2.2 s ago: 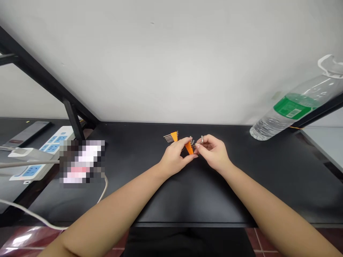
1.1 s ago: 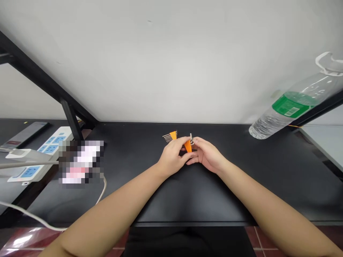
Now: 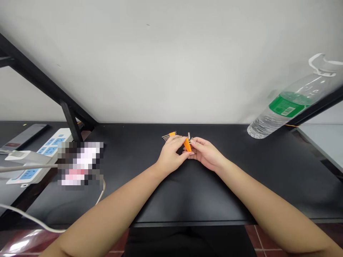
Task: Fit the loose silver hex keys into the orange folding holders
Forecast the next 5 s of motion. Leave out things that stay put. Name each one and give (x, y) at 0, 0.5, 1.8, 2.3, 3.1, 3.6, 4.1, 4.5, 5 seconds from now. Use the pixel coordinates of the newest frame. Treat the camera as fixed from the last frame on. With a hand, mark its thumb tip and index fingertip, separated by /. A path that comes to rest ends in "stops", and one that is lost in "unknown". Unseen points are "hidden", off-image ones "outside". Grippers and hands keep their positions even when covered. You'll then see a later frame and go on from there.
silver hex key: hidden (209, 150) (209, 136) (197, 141) (192, 144) stops
left hand: (191, 151)/(190, 142) (188, 148)/(185, 138) (192, 153)/(188, 144) (188, 151)/(186, 142) (187, 150)/(185, 140) (188, 151)/(185, 140) (189, 152)/(188, 143) stops
right hand: (191, 141)/(190, 145) (213, 141)/(213, 143) (211, 138)/(205, 134) (199, 136)/(201, 140) (195, 142)/(198, 148) (196, 138)/(199, 145) (189, 145)/(195, 150) (192, 144)/(195, 148) (207, 140)/(209, 141)

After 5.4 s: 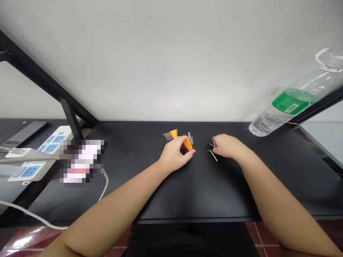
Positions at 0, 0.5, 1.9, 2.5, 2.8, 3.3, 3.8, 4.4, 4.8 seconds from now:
silver hex key: (212, 146) (194, 144) (193, 146) (189, 145) hidden hidden hidden hidden hidden
silver hex key: (213, 155) (213, 155) (213, 155) (213, 155) (209, 152) (199, 142) (194, 144) stops
left hand: (193, 151)/(189, 140) (192, 150)/(188, 141) (191, 150)/(189, 141) (190, 150)/(184, 147) stops
right hand: (218, 149)/(218, 149) (200, 143)/(196, 147) (194, 145)/(192, 148) (214, 151)/(216, 152) (214, 153)/(214, 155) (196, 142)/(193, 135) (196, 142)/(193, 142) stops

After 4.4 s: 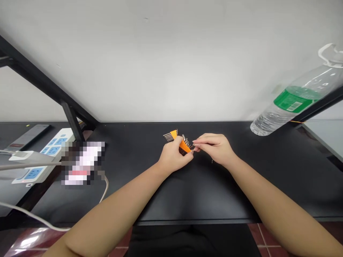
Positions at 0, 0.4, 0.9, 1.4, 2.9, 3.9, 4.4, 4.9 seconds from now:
tiny silver hex key: (213, 161) (213, 161) (213, 161) hidden (193, 148) (190, 149) stops

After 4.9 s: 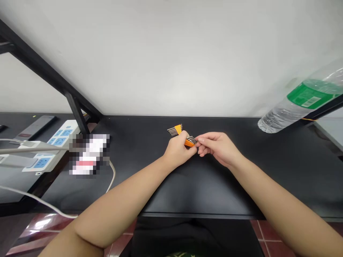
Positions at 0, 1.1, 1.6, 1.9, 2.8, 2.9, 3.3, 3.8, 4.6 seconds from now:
orange hex key holder: (190, 143) (191, 142) (196, 142) (198, 145) (197, 145) (198, 145) (195, 143) (197, 143) (199, 146)
left hand: (196, 146)/(188, 144) (198, 149)/(190, 140) (198, 148)/(198, 146) (203, 151)/(200, 146) (204, 151)/(200, 147) (203, 151)/(199, 147) (202, 148)/(197, 143) (203, 149)/(198, 146) (205, 154)/(200, 148)
right hand: (198, 139)/(196, 140) (194, 140)/(202, 149) (195, 136)/(198, 147) (197, 136)/(202, 149) (199, 132)/(204, 147) (200, 131)/(204, 146) (197, 138)/(200, 147) (199, 131)/(200, 145) (199, 132)/(197, 144)

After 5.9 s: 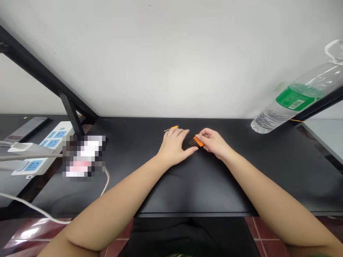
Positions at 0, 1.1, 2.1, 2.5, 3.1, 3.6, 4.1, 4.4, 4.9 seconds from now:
orange hex key holder: (199, 141) (216, 132) stops
orange hex key holder: (175, 128) (190, 136) (198, 147) (197, 144) (186, 138) (183, 133) (183, 134) (183, 133) (182, 135)
bunch of silver hex keys: (167, 130) (186, 141) (194, 150) (204, 144) (204, 141) (196, 143) (194, 152) stops
left hand: (194, 147)/(189, 132) (190, 142)/(190, 131) (199, 151)/(199, 142) (197, 150)/(198, 140) (188, 144)/(189, 135) (186, 140)/(185, 130) (186, 139)/(184, 129) (186, 138)/(184, 128) (183, 141)/(185, 129)
right hand: (195, 134)/(201, 138) (196, 129)/(193, 132) (194, 128)/(200, 139) (198, 127)/(201, 131) (203, 126)/(205, 128) (196, 137)/(196, 140) (205, 137)/(202, 138) (194, 143)/(192, 143) (196, 143)/(195, 144)

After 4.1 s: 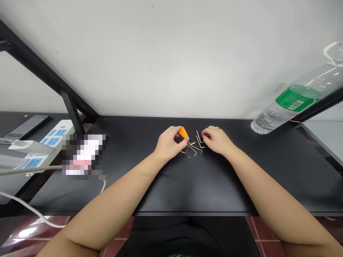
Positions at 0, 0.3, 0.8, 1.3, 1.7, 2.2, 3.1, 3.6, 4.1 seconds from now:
orange hex key holder: (183, 133) (183, 132) (181, 134) (185, 137) (185, 136) (188, 139) (184, 135) (186, 135) (187, 137)
large silver hex key: hidden hidden (191, 139) (197, 129) (197, 128) (197, 132) (187, 128) (189, 128) (190, 128)
left hand: (186, 139)/(184, 129) (186, 138)/(184, 128) (183, 140)/(185, 128) (186, 143)/(189, 133) (187, 142)/(189, 132) (188, 145)/(191, 135) (185, 140)/(187, 129) (187, 141)/(189, 130) (188, 142)/(190, 131)
right hand: (204, 136)/(202, 138) (194, 142)/(192, 143) (196, 142)/(195, 144) (205, 128)/(206, 127) (206, 128)/(206, 127) (205, 130)/(205, 128) (208, 145)/(207, 146) (202, 137)/(206, 139) (202, 137)/(206, 140)

